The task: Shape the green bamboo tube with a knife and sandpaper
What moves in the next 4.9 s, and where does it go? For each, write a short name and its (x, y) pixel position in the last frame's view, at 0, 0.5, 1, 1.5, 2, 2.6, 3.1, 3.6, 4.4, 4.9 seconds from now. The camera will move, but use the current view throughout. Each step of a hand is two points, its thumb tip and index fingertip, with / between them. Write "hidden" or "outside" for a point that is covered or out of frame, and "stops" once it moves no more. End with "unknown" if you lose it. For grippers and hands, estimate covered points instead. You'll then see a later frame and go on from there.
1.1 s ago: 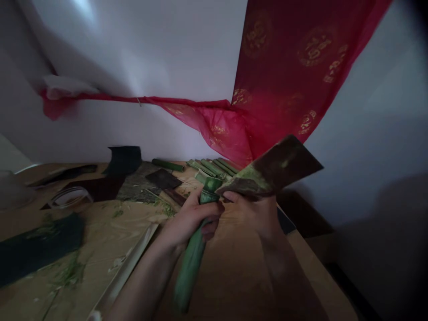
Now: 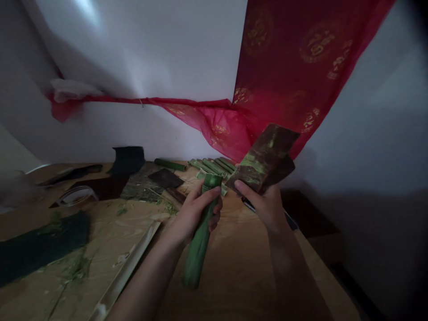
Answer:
green bamboo tube: (203, 230) (202, 218) (206, 231) (201, 232) (203, 234) (197, 233) (206, 224) (207, 224) (207, 224) (206, 231)
folded dark sandpaper sheet: (265, 160) (242, 164) (233, 180) (232, 171) (231, 175) (227, 177) (233, 173) (231, 182) (269, 161) (253, 166)
left hand: (224, 188)/(217, 191) (230, 192)/(219, 195) (216, 186)/(216, 194) (224, 196)/(216, 189) (225, 201)/(217, 189) (219, 204)/(217, 187) (219, 201)/(214, 183) unknown
right hand: (234, 182)/(237, 169) (222, 185)/(225, 174) (231, 185)/(225, 177) (219, 185)/(222, 181) (220, 185)/(223, 180) (218, 188)/(220, 186) (221, 185)/(224, 182) (229, 187)/(229, 185) (243, 174)/(248, 172) (229, 183)/(232, 180)

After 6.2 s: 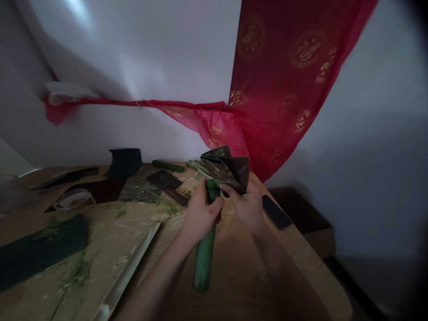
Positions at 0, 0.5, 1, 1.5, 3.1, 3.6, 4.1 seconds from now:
green bamboo tube: (207, 235) (208, 233) (215, 185) (218, 188) (200, 196) (200, 197) (182, 205)
folded dark sandpaper sheet: (225, 169) (235, 165) (254, 157) (253, 158) hidden (239, 167) (231, 172)
left hand: (223, 198)/(217, 188) (230, 198)/(220, 188) (214, 196)/(209, 195) (206, 199)/(207, 195) (194, 208)/(200, 204) (191, 209)/(198, 204) (204, 204)/(202, 194)
right hand: (220, 184)/(221, 181) (219, 187)/(224, 180) (236, 171)/(242, 167) (240, 171)/(245, 170) unknown

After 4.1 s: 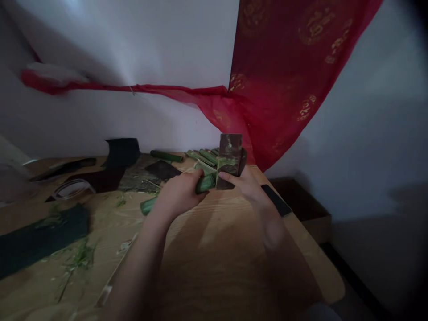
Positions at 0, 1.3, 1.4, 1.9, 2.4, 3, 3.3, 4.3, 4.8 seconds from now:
green bamboo tube: (181, 193) (176, 201) (177, 200) (187, 203) (183, 207) (186, 208) (174, 203) stops
folded dark sandpaper sheet: (230, 160) (223, 158) (224, 159) (226, 150) (222, 155) (224, 154) (223, 157) (212, 157) (203, 160)
left hand: (203, 192)/(200, 182) (199, 196)/(203, 188) (199, 197)/(203, 190) (204, 198)/(208, 189) (202, 199)/(208, 190) (205, 201)/(212, 192) (197, 197)/(205, 191) (196, 198)/(200, 191) (194, 196)/(200, 188)
right hand: (220, 173)/(221, 160) (212, 184)/(215, 174) (213, 186)/(215, 174) (212, 173)/(219, 163) (209, 173)/(216, 164) (213, 170)/(218, 163) (211, 183)/(210, 176) (207, 173)/(212, 165) (208, 176)/(214, 174)

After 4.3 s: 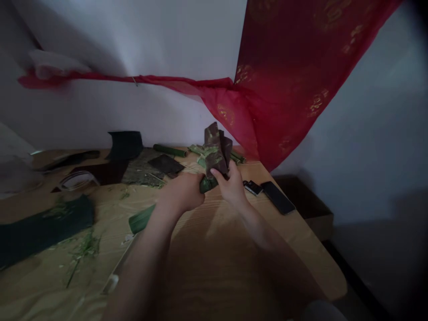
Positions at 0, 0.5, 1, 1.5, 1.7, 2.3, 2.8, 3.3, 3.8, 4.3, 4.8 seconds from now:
green bamboo tube: (175, 202) (175, 199) (176, 197) (182, 199) (174, 198) (188, 196) (178, 198) (178, 195) (171, 197) (173, 199) (180, 197)
folded dark sandpaper sheet: (217, 152) (207, 154) (208, 156) (217, 149) (207, 153) (221, 147) (207, 149) (218, 150) (218, 155) (221, 155) (222, 156)
left hand: (199, 193)/(203, 185) (197, 190)/(203, 183) (197, 190)/(203, 182) (201, 192)/(208, 187) (197, 189)/(202, 181) (206, 191)/(212, 184) (200, 187)/(203, 180) (202, 185)/(204, 180) (194, 189)/(199, 184) (204, 190)/(205, 185) (202, 188)/(205, 182)
right hand: (211, 168)/(216, 160) (212, 170)/(218, 170) (213, 175)/(216, 164) (218, 165)/(223, 164) (213, 170)/(219, 167) (225, 160)/(228, 164) (215, 167)/(224, 173) (215, 168)/(222, 165) (209, 178)/(210, 177) (210, 177)/(214, 180) (210, 177)/(218, 185)

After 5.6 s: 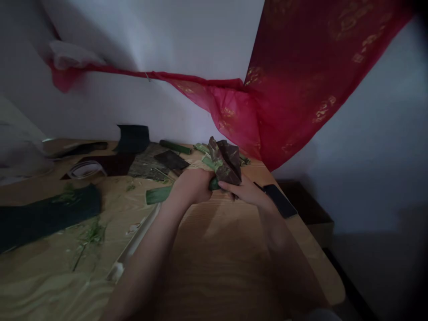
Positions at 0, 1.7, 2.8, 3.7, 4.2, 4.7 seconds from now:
green bamboo tube: (186, 189) (174, 192) (186, 188) (196, 193) (191, 191) (194, 194)
folded dark sandpaper sheet: (224, 161) hidden (233, 156) (231, 156) (231, 153) (237, 154)
left hand: (207, 186)/(210, 181) (206, 190)/(207, 187) (217, 187)/(216, 183) (220, 185)/(217, 183) (217, 186)/(220, 183) (218, 188)/(221, 184)

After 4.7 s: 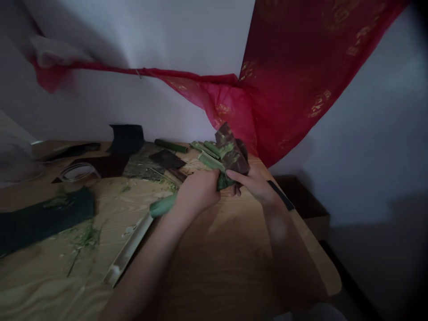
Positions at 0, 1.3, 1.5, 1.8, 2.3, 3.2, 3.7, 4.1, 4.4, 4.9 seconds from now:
green bamboo tube: (189, 193) (180, 194) (186, 194) (179, 196) (178, 194) (205, 189) (207, 187) (215, 191) (210, 198) (224, 165)
folded dark sandpaper sheet: (231, 151) (217, 146) (223, 152) (213, 148) (209, 153) (237, 137) (287, 132) (283, 126) (287, 179) (236, 200)
left hand: (214, 187)/(217, 182) (211, 182)/(207, 178) (214, 183)/(211, 181) (213, 182)/(209, 180) (209, 181)/(207, 181) (230, 182)/(225, 173) (217, 150)/(216, 172) (226, 158)/(226, 166) (236, 171)/(227, 158) (228, 174)/(221, 142)
right hand: (223, 171)/(229, 178) (214, 169)/(218, 176) (218, 165)/(221, 179) (215, 172)/(217, 178) (214, 172)/(216, 176) (240, 161)/(237, 164) (241, 162)/(239, 160) (248, 154)/(247, 154) (238, 163)/(240, 158) (247, 174)/(240, 168)

